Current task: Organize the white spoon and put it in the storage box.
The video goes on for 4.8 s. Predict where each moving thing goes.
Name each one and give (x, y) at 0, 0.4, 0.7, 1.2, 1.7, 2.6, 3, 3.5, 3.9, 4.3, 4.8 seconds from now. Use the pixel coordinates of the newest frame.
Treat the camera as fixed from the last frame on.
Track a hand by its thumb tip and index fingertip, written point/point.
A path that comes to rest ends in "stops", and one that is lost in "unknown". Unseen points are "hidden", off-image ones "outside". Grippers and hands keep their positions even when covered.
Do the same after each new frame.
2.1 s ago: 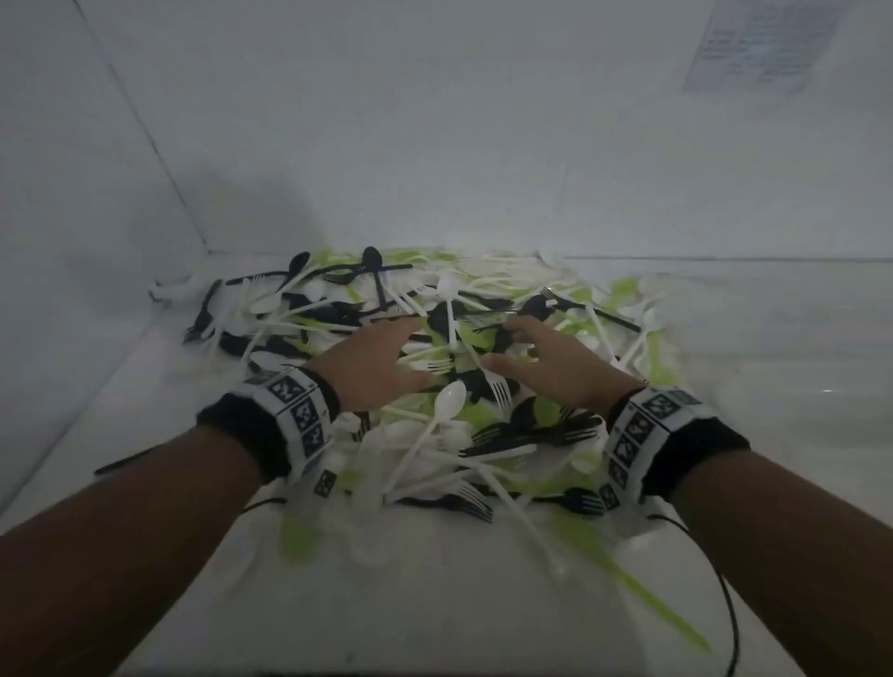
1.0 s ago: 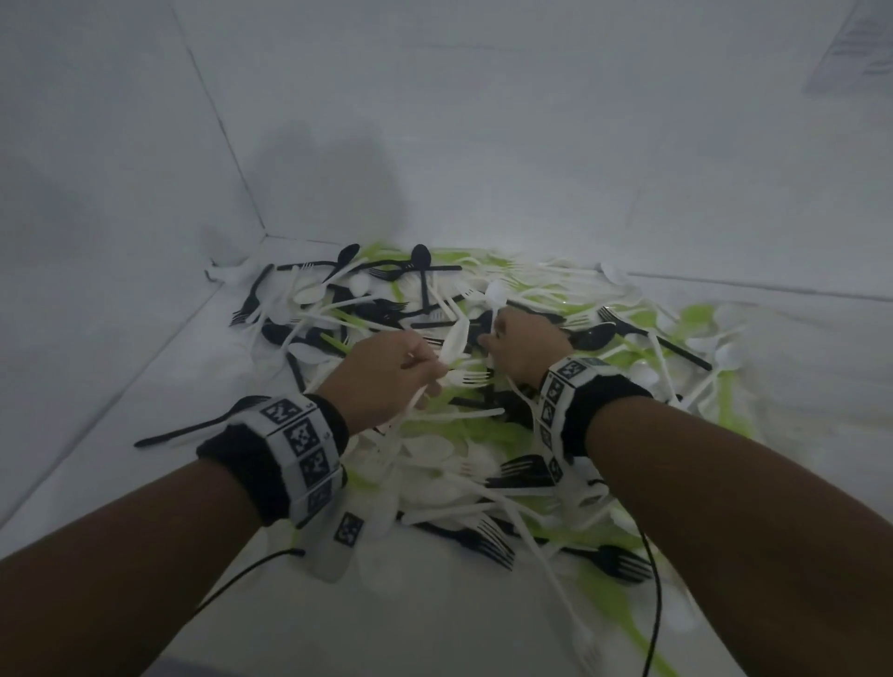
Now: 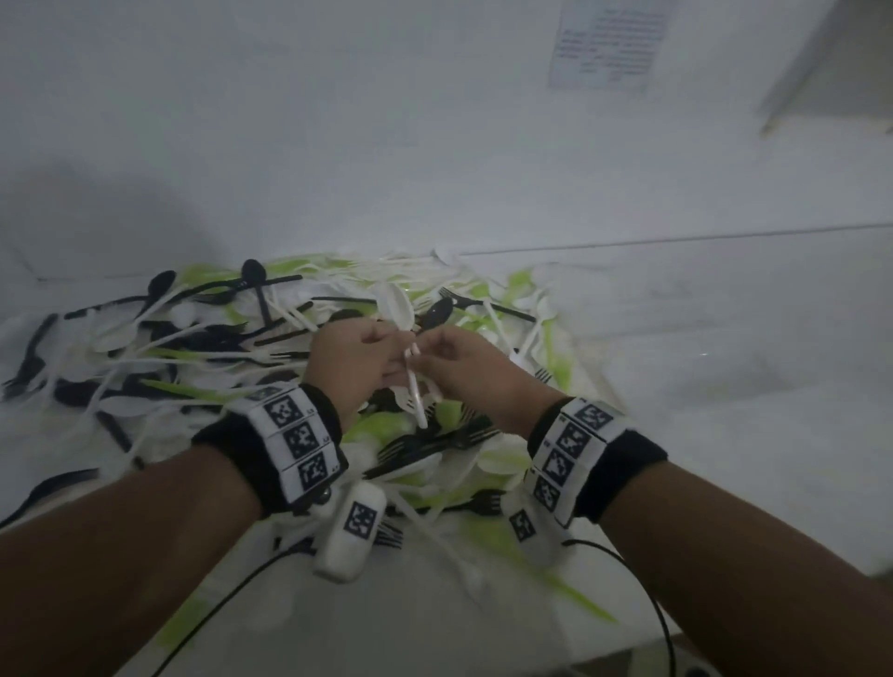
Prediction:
white plastic spoon: (398, 335) (491, 335) (513, 325) hidden hidden hidden hidden hidden hidden hidden hidden
bunch of white spoons: (410, 349) (503, 344) (534, 335) (582, 331) (571, 348) (546, 350) (518, 404) (573, 353) (597, 352) (577, 361) (502, 373)
handful of white spoons: hidden hidden hidden hidden hidden (406, 357) (479, 479) (544, 458) (536, 423) (492, 374) (386, 381)
left hand: (409, 335)/(407, 350) (488, 335)/(480, 351) (507, 324)/(503, 337) (503, 358)/(500, 355) (501, 335)/(497, 331) (391, 377)/(382, 387) (466, 482)/(444, 484) (534, 475)/(509, 458) (514, 443)/(514, 416) (485, 389)/(481, 355) (376, 400)/(372, 355)
right hand: (413, 355)/(416, 358) (485, 367)/(502, 370) (511, 357)/(518, 350) (572, 342)/(574, 344) (566, 371)/(567, 391) (549, 368)/(578, 388) (534, 418)/(529, 406) (569, 376)/(589, 404) (593, 372)/(597, 398) (579, 382)/(588, 398) (510, 398)/(518, 404)

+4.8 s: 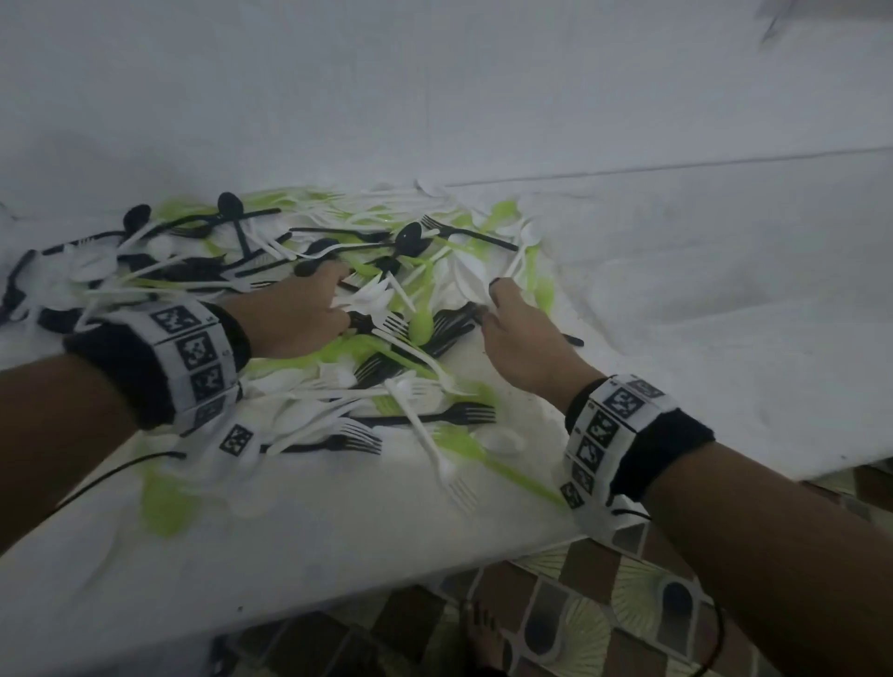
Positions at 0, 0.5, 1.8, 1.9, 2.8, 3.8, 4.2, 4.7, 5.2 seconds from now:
bunch of white spoons: (477, 286) (467, 377) (362, 235) (329, 257) (331, 288) (389, 247) (291, 277) (174, 372) (165, 400)
handful of white spoons: (363, 297) (329, 308) (223, 300) (209, 329) (266, 419) (134, 237) (63, 246) (26, 421) (21, 541)
left hand: (352, 313)/(348, 273) (340, 337)/(300, 337) (231, 323)/(214, 344) (220, 355)/(187, 379) (265, 450)/(244, 409) (160, 270)/(128, 293) (101, 258)/(113, 262) (35, 454)/(50, 432) (72, 581)/(2, 592)
right hand: (486, 312)/(494, 317) (490, 457)/(496, 401) (348, 252)/(365, 274) (315, 277)/(333, 298) (350, 319)/(355, 296) (420, 271)/(410, 242) (311, 297)/(327, 297) (205, 381)/(231, 378) (202, 459)/(214, 420)

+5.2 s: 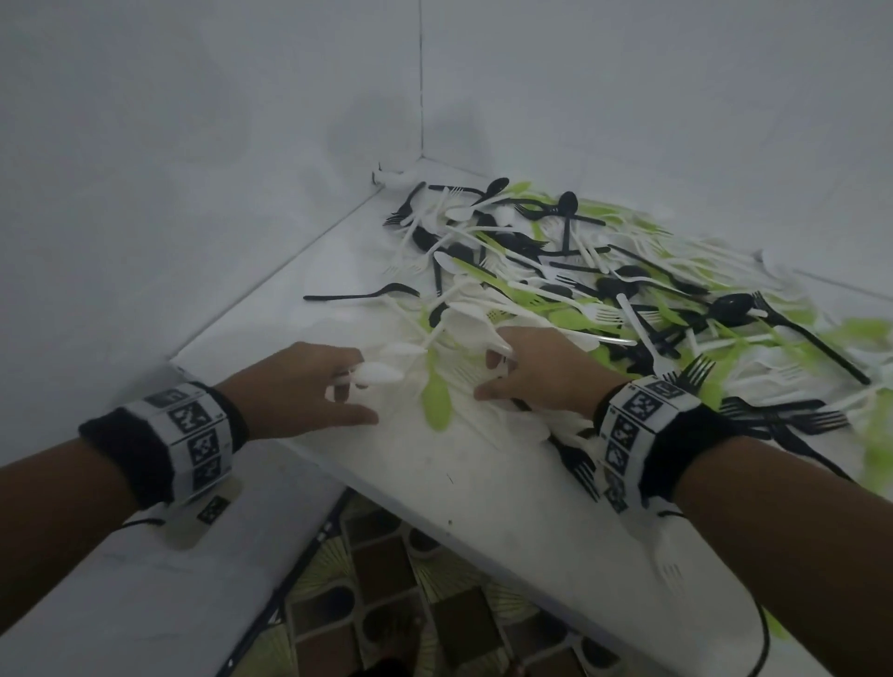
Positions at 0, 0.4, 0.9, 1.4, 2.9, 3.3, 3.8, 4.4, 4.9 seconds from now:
bunch of white spoons: (477, 335) (486, 337) (518, 312) (611, 318) (788, 314) (832, 337) (825, 327) (830, 334) (812, 324)
handful of white spoons: (370, 374) (390, 385) (409, 331) (511, 200) (686, 266) (717, 275) (712, 288) (707, 289) (730, 307)
left hand: (378, 419)/(347, 397) (387, 426)/(362, 399) (397, 355)/(402, 326) (552, 226)/(530, 237) (738, 284)/(738, 309) (766, 292)/(748, 295) (717, 312)/(719, 295) (712, 302)/(706, 321) (751, 322)/(738, 346)
right hand: (476, 393)/(495, 369) (487, 383)/(513, 376) (524, 338)/(550, 349) (647, 315)/(639, 318) (712, 324)/(739, 302) (786, 329)/(777, 320) (780, 312)/(765, 316) (809, 317)/(788, 319) (785, 310)/(755, 310)

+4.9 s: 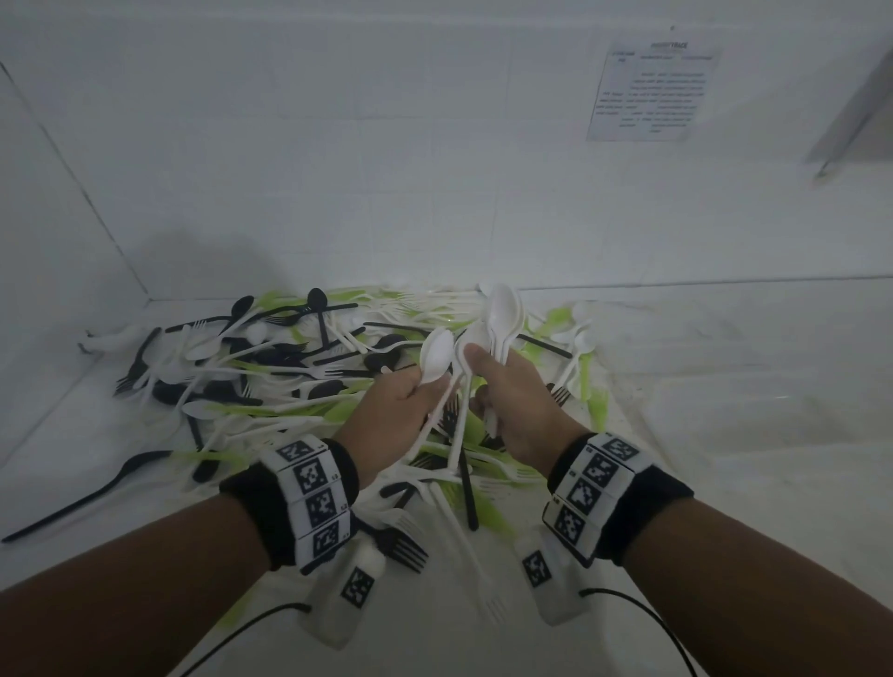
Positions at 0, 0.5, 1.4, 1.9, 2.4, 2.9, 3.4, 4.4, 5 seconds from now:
bunch of white spoons: (494, 349) (484, 354) (464, 369) (445, 371) (425, 369) (420, 371) (415, 369) (402, 371) (388, 356)
left hand: (449, 370)/(456, 388) (422, 364)/(432, 368) (442, 364)/(441, 365) (413, 358)/(431, 364) (442, 341)/(419, 341) (407, 356)/(412, 335) (430, 338)/(408, 336) (424, 315)/(396, 319) (409, 337)/(401, 333)
right hand: (473, 346)/(459, 352) (461, 344)/(446, 358) (451, 352)/(432, 364) (410, 368)/(412, 392) (435, 367)/(424, 402) (441, 367)/(433, 403) (437, 370)/(437, 402) (427, 364)/(399, 343) (399, 395)/(379, 369)

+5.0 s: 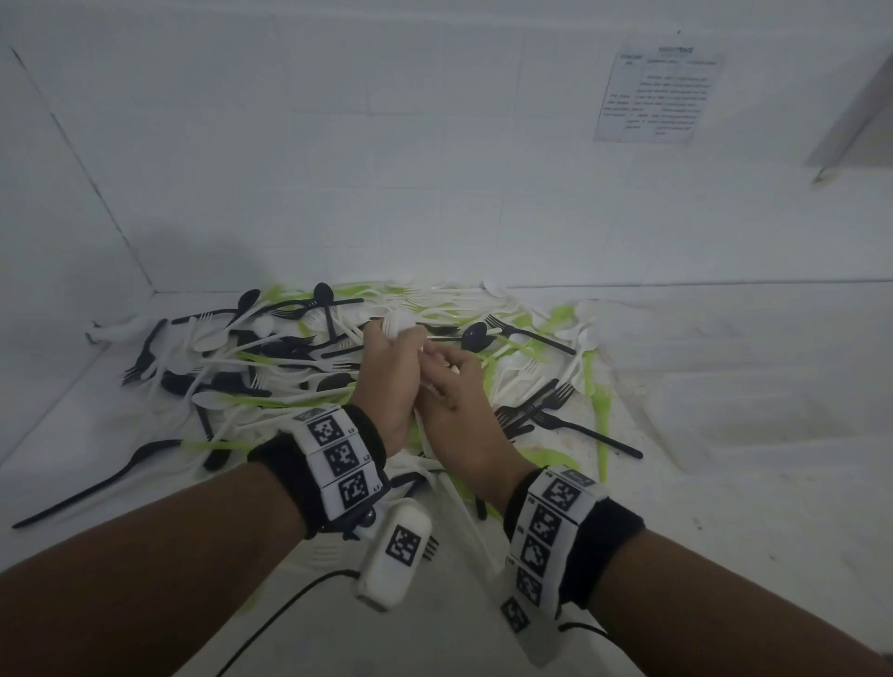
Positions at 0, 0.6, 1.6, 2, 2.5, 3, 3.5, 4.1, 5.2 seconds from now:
bunch of white spoons: (405, 346) (447, 362) (734, 402) (710, 403) (712, 405) (713, 406) (731, 399) stops
left hand: (422, 329)/(414, 325) (437, 346)/(440, 332) (738, 409)/(709, 398) (700, 422)/(691, 393) (684, 407)/(680, 395) (698, 399)/(687, 393) (633, 363)/(596, 329) (502, 374)/(478, 348) (574, 354)/(553, 363)
right hand: (412, 386)/(393, 360) (472, 385)/(473, 382) (740, 416)/(714, 398) (721, 410)/(712, 415) (718, 403)/(718, 408) (713, 407)/(718, 411) (699, 324)/(682, 312) (549, 365)/(565, 344) (584, 391)/(560, 378)

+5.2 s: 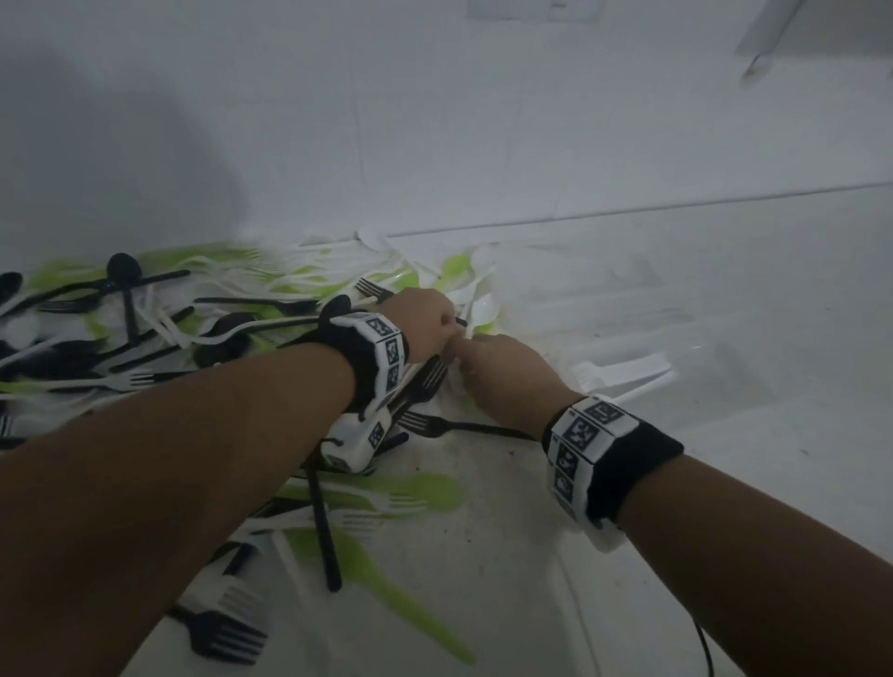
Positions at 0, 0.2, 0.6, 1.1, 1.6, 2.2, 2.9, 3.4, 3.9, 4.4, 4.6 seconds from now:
few white spoons: hidden hidden (364, 283) (369, 333) (324, 323) (382, 340) (387, 333) (402, 353) (361, 302) (322, 297) (318, 291)
white plastic spoon: hidden hidden hidden hidden (388, 322) (436, 289) (437, 289) (444, 297) (441, 288) (435, 279) (433, 286)
black plastic fork: (384, 295) (384, 295) (384, 295) (384, 295) (384, 295) (384, 295) (384, 295) (384, 295) (384, 295) (401, 280) (416, 283)
left hand: (461, 327)/(437, 341) (461, 337)/(458, 342) (366, 287)/(366, 282) (359, 349)/(326, 360) (331, 343)/(308, 365) (373, 368)/(353, 363) (370, 363)/(365, 352) (386, 357)/(370, 359) (370, 325)/(358, 315) (314, 316)/(315, 287) (312, 318)/(316, 283)
right hand: (473, 375)/(447, 359) (467, 375)/(446, 363) (429, 335)/(430, 329) (441, 311)/(443, 311) (392, 336)/(399, 345) (456, 306)/(457, 324) (455, 310)/(456, 322) (459, 314)/(457, 327) (458, 312)/(460, 323) (425, 305)/(441, 296) (424, 327)/(441, 315)

